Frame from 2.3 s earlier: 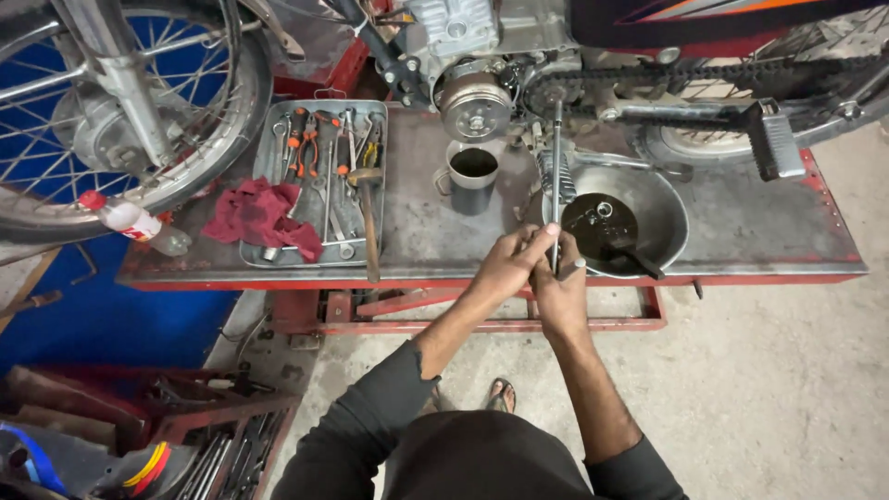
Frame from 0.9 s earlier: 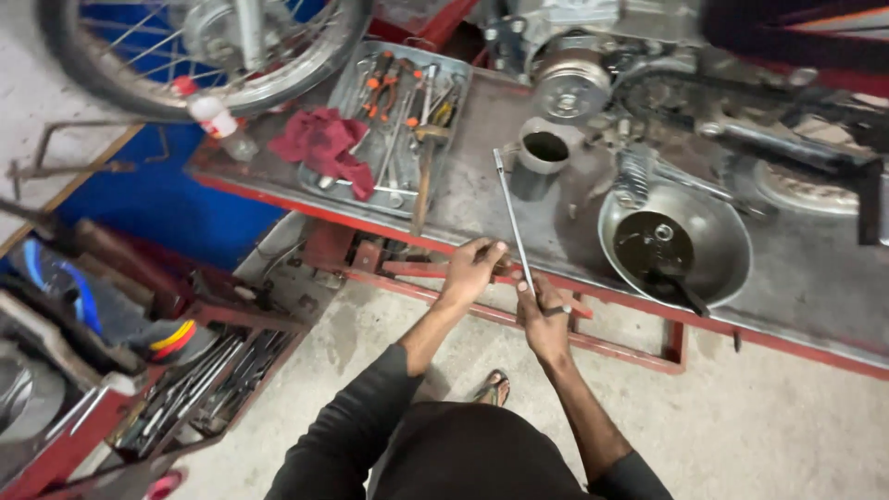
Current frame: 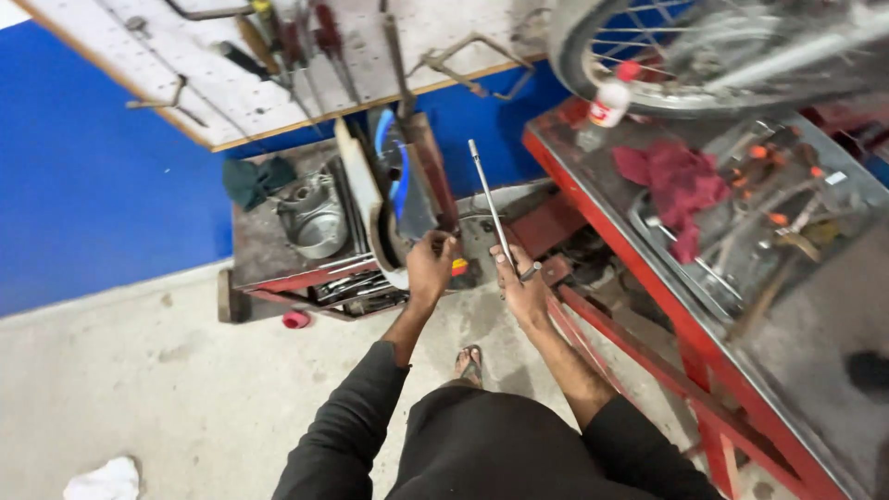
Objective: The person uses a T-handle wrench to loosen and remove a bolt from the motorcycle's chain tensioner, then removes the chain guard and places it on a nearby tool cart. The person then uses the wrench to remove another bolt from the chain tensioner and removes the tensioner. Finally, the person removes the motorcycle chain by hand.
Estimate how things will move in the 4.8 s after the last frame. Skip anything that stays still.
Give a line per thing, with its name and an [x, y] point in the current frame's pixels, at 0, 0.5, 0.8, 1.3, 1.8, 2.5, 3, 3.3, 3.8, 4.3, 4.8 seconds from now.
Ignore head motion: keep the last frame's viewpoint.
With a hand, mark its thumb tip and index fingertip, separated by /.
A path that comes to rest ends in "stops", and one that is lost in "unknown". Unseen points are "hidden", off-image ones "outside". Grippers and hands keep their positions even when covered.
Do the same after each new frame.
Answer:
T-handle socket wrench: [496, 217] [437, 195] [428, 195] [398, 196] [334, 213] [354, 203] [402, 166] [416, 158] [425, 167] [429, 167] [482, 170]
white chain guard half: [364, 194] [360, 187] [362, 185] [344, 199] [254, 221] [253, 230] stops
black chain guard with blue and orange stripes: [413, 194] [413, 194] [413, 194] [413, 194] [413, 194] [413, 194] [421, 202] [428, 201] [424, 215] [407, 219] [400, 216]
curved metal gear shift lever: hidden hidden hidden hidden [372, 152] [372, 152] [372, 152] [372, 152] [353, 136] [303, 116] [409, 138]
left hand: [450, 240]/[448, 239] [377, 227]/[351, 216] [369, 226]/[362, 216] [341, 239]/[335, 230] [251, 257]/[245, 248] [313, 220]/[312, 212] [400, 196]/[398, 198] [379, 172]/[379, 174] [368, 155]/[353, 150] [336, 159]/[322, 148] [405, 188]/[390, 178]
right hand: [500, 257]/[494, 253] [447, 234]/[441, 233] [438, 232]/[431, 233] [411, 232]/[405, 232] [354, 243]/[348, 246] [371, 235]/[366, 238] [413, 192]/[420, 194] [427, 190]/[428, 200] [425, 197]/[427, 204] [415, 188]/[427, 189] [487, 211]/[482, 213]

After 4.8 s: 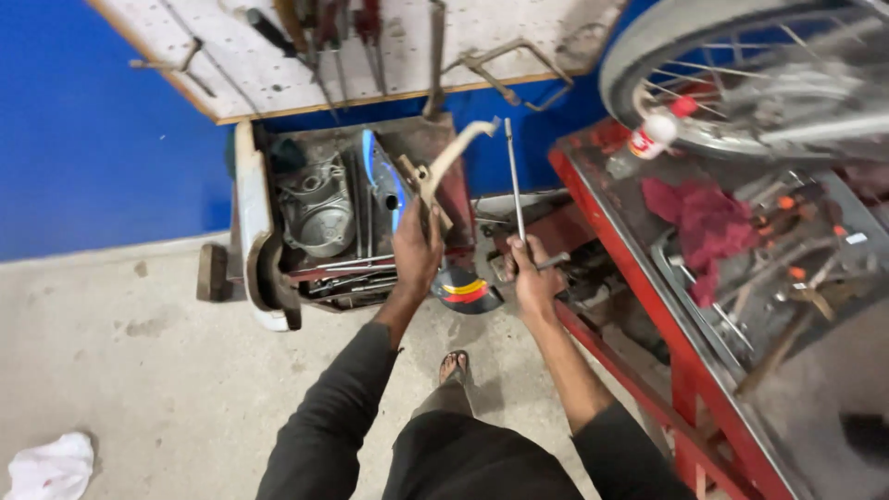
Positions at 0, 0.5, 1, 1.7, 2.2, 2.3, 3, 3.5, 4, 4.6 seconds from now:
T-handle socket wrench: [517, 197] [749, 402] outside outside outside outside outside outside outside outside
black chain guard with blue and orange stripes: [410, 222] [393, 237] stops
curved metal gear shift lever: [447, 156] [815, 369] outside outside outside outside outside outside outside outside
left hand: [436, 209]/[421, 195] [727, 385]/[715, 352] outside outside outside outside outside outside outside outside
right hand: [516, 240]/[510, 242] [730, 453]/[711, 444] outside outside outside outside outside outside outside outside

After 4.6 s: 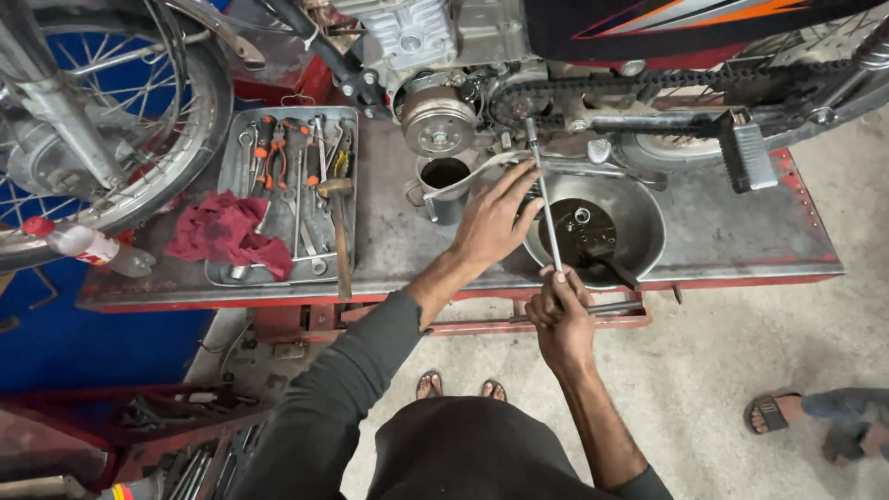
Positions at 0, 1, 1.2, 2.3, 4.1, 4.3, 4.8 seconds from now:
left hand: [540, 203]/[541, 172] [648, 337]/[628, 333] [652, 318]/[617, 326] [569, 206]/[577, 229] [578, 246]/[570, 270] stops
right hand: [559, 273]/[545, 269] [545, 278]/[546, 281] [538, 273]/[538, 273] [531, 334]/[582, 325] [555, 295]/[566, 291] [568, 319]/[572, 326] [570, 321]/[568, 328]

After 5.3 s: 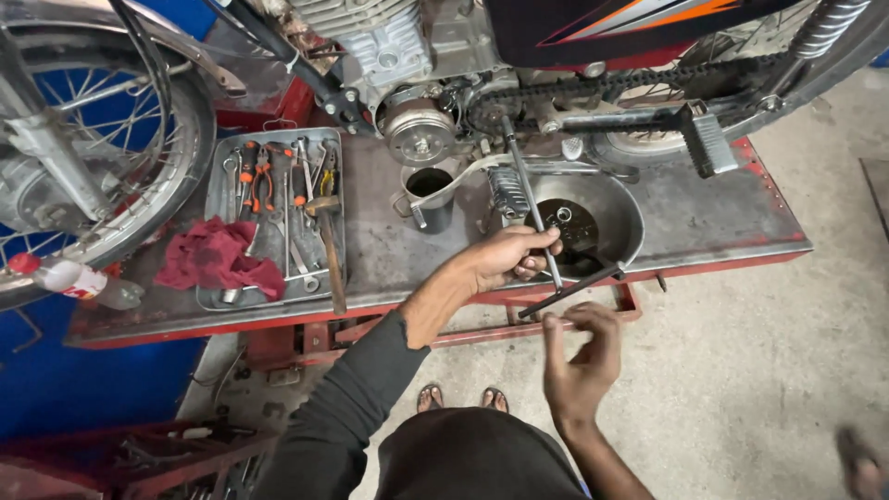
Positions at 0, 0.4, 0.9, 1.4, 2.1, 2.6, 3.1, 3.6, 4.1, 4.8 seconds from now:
T-handle socket wrench: [532, 204] [530, 209] [540, 212] [561, 232] [595, 255] [521, 215] [507, 212] stops
small bolt: hidden hidden hidden [519, 132] [574, 222] hidden hidden hidden hidden hidden
left hand: [557, 235]/[559, 255] [553, 229]/[553, 248] [530, 138]/[529, 153] [526, 124]/[522, 130] [564, 214]/[571, 221] [507, 157]/[507, 152] [522, 174]/[522, 186] [550, 250]/[540, 269] [539, 256]/[535, 274] [533, 254]/[532, 271]
right hand: [555, 312]/[569, 307] [539, 318]/[519, 356] [558, 256]/[545, 246] [571, 309]/[576, 288] [609, 326]/[599, 307] [537, 262]/[517, 255] [515, 261]/[504, 258] [521, 261]/[518, 277] [524, 256]/[514, 270] [535, 252]/[515, 260]

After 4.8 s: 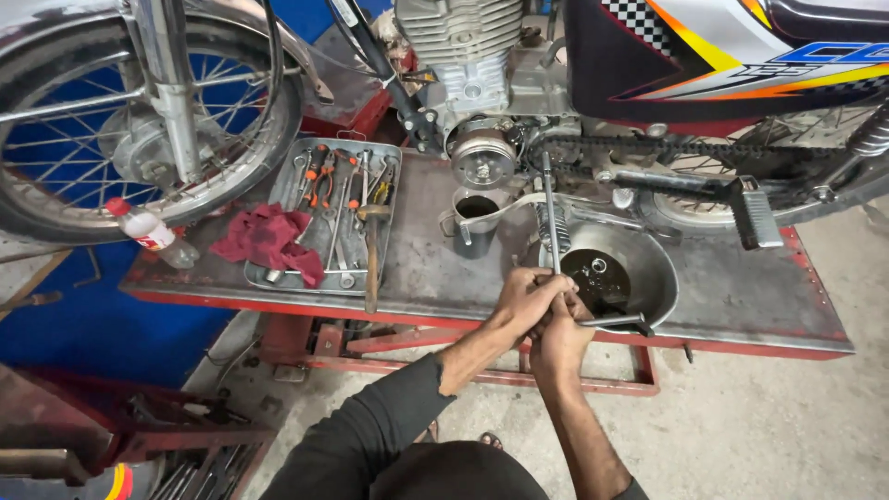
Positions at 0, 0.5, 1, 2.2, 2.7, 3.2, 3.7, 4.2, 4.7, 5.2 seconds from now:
T-handle socket wrench: [553, 236] [551, 235] [550, 238] [550, 234] [563, 228] [568, 240] [561, 239] [556, 238] [558, 240] [566, 257]
left hand: [574, 280]/[569, 296] [576, 273]/[567, 290] [568, 278]/[549, 306] [561, 281]/[557, 299] [576, 277]/[588, 295] [586, 282]/[587, 299] [582, 272]/[580, 290] [574, 265]/[573, 284] [541, 175]/[546, 184] [553, 158]/[553, 164]
right hand: [575, 280]/[554, 285] [584, 281]/[562, 282] [566, 247]/[535, 248] [552, 246]/[541, 251] [541, 296]/[532, 301] [524, 351]/[567, 318] [555, 350]/[570, 323] [520, 351]/[528, 321] [557, 291]/[555, 281] [571, 321]/[576, 303]

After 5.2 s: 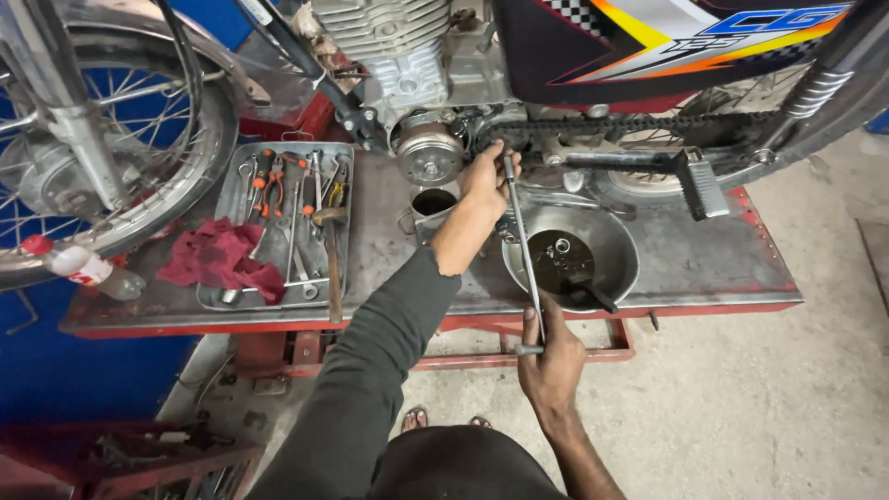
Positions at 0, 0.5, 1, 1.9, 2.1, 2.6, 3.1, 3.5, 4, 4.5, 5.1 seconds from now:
T-handle socket wrench: [524, 247] [528, 259] [537, 252] [545, 252] [546, 253] [584, 327] [565, 344] [436, 322] [312, 217] [306, 222] [306, 222]
small sprocket retainer plate with bolt: hidden [503, 155] [502, 155] [508, 157] [509, 168] [544, 285] [529, 308] [408, 314] hidden hidden hidden
left hand: [502, 147]/[504, 152] [493, 152]/[504, 151] [497, 150]/[504, 153] [496, 153]/[505, 159] [504, 159]/[514, 165] [559, 281]/[552, 282] [543, 306]/[540, 305] [424, 305]/[424, 305] [279, 294]/[282, 297] [393, 230]/[392, 221] [491, 169]/[483, 157]
right hand: [532, 314]/[536, 294] [537, 316]/[536, 295] [545, 314]/[542, 297] [554, 311]/[547, 298] [559, 311]/[552, 296] [599, 375]/[588, 364] [585, 389]/[578, 379] [451, 361]/[448, 352] [301, 280]/[307, 266] [404, 224]/[400, 218] [511, 182]/[504, 171]

